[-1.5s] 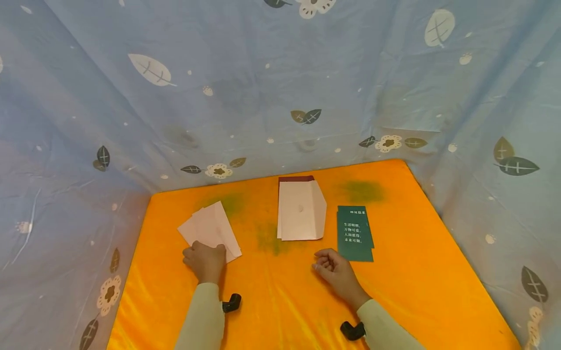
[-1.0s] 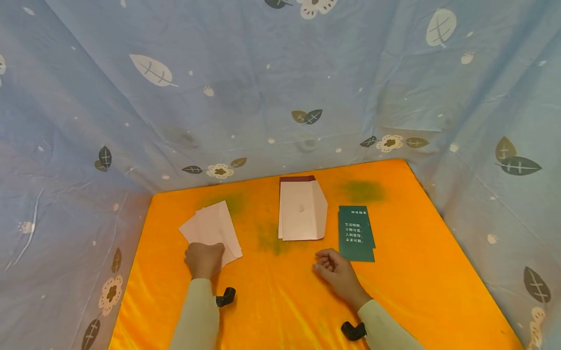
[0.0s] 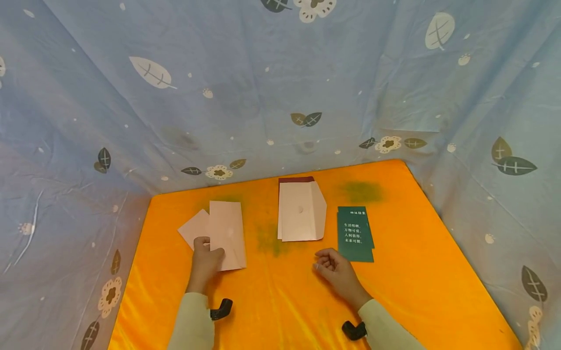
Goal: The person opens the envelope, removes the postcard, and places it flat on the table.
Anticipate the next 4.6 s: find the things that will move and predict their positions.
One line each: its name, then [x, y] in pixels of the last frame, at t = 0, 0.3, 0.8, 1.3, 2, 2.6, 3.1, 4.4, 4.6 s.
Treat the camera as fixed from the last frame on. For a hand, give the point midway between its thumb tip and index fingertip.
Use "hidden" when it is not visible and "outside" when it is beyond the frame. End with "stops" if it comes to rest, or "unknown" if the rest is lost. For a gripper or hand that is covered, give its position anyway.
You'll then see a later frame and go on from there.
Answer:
pink envelope: [227, 235] [240, 237] [253, 239] [274, 255] [292, 269] stops
left hand: [216, 246] [227, 242] [240, 246] [261, 264] [277, 282] [282, 279] [292, 273] [292, 277] unknown
right hand: [316, 263] [317, 261] [318, 261] [319, 259] [319, 259] [319, 259] [319, 259] [305, 273] [304, 274]

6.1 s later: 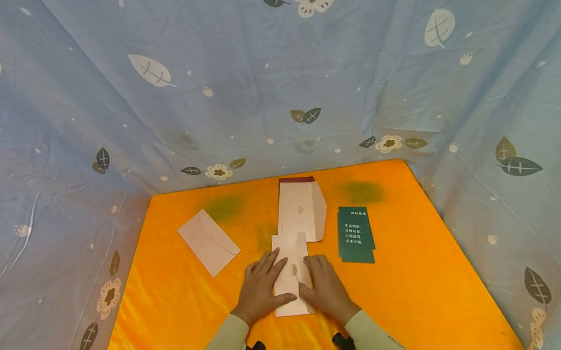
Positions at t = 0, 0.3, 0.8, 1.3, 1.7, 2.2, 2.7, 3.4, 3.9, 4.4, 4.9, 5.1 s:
left hand: [292, 279] [292, 279] [292, 279] [292, 279] [292, 279] [292, 278] [303, 280] [312, 290] [313, 288] [310, 287] stops
right hand: [303, 273] [305, 274] [313, 272] [321, 265] stops

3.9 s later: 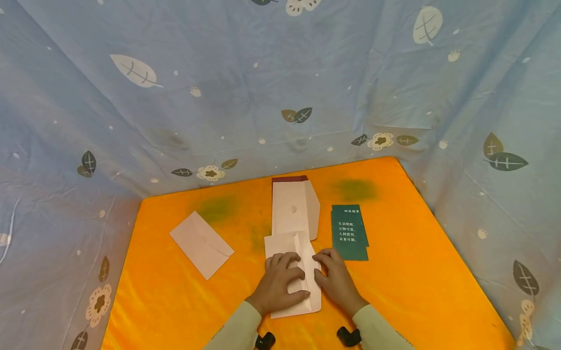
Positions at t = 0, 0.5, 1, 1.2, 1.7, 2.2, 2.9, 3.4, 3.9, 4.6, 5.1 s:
right hand: [315, 266] [314, 267] [314, 266] [314, 266] [315, 266] [312, 264] [301, 273] [300, 275] [299, 276] [305, 272] [314, 264]

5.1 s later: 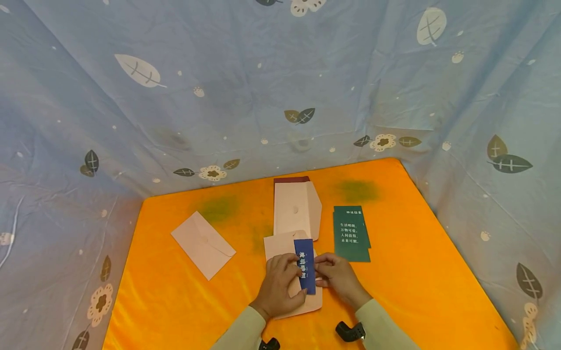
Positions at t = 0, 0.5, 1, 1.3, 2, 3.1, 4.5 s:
blue postcard with white text: [303, 267] [306, 259] [312, 253] [315, 249] [324, 232] [335, 221] [348, 217]
right hand: [316, 265] [321, 257] [327, 249] [331, 244] [342, 229] [354, 218] [367, 215]

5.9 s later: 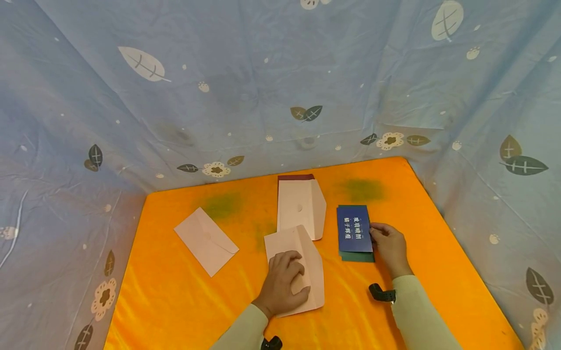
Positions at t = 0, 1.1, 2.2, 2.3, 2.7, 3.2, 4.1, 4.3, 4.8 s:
left hand: [306, 283] [306, 283] [307, 283] [307, 283] [305, 279] [292, 270] [225, 254] [224, 251] [230, 250]
right hand: [373, 228] [355, 238] [321, 258] [321, 257] [320, 259] [321, 259] [321, 260] [322, 260] [324, 251]

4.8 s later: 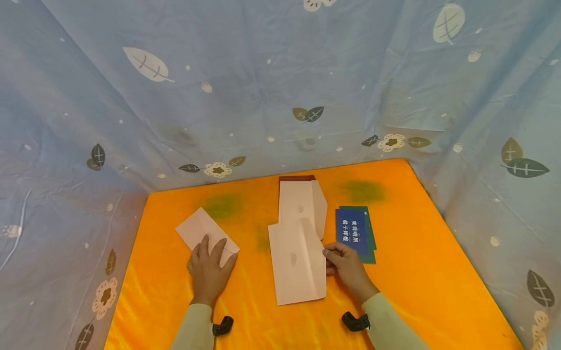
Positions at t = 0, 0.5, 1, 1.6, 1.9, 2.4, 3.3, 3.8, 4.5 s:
pink envelope: [293, 261] [300, 230] [301, 216] stops
pink envelope: [208, 241] [208, 241] [208, 241] [208, 241] [208, 241] [208, 241] [213, 239] [223, 240] [250, 240]
left hand: [231, 250] [228, 249] [222, 250] [223, 251] [215, 250] [200, 241] [202, 250] [205, 249] [234, 247]
right hand: [325, 252] [332, 227] [333, 212] [334, 213] [339, 237] [336, 260] [334, 266] stops

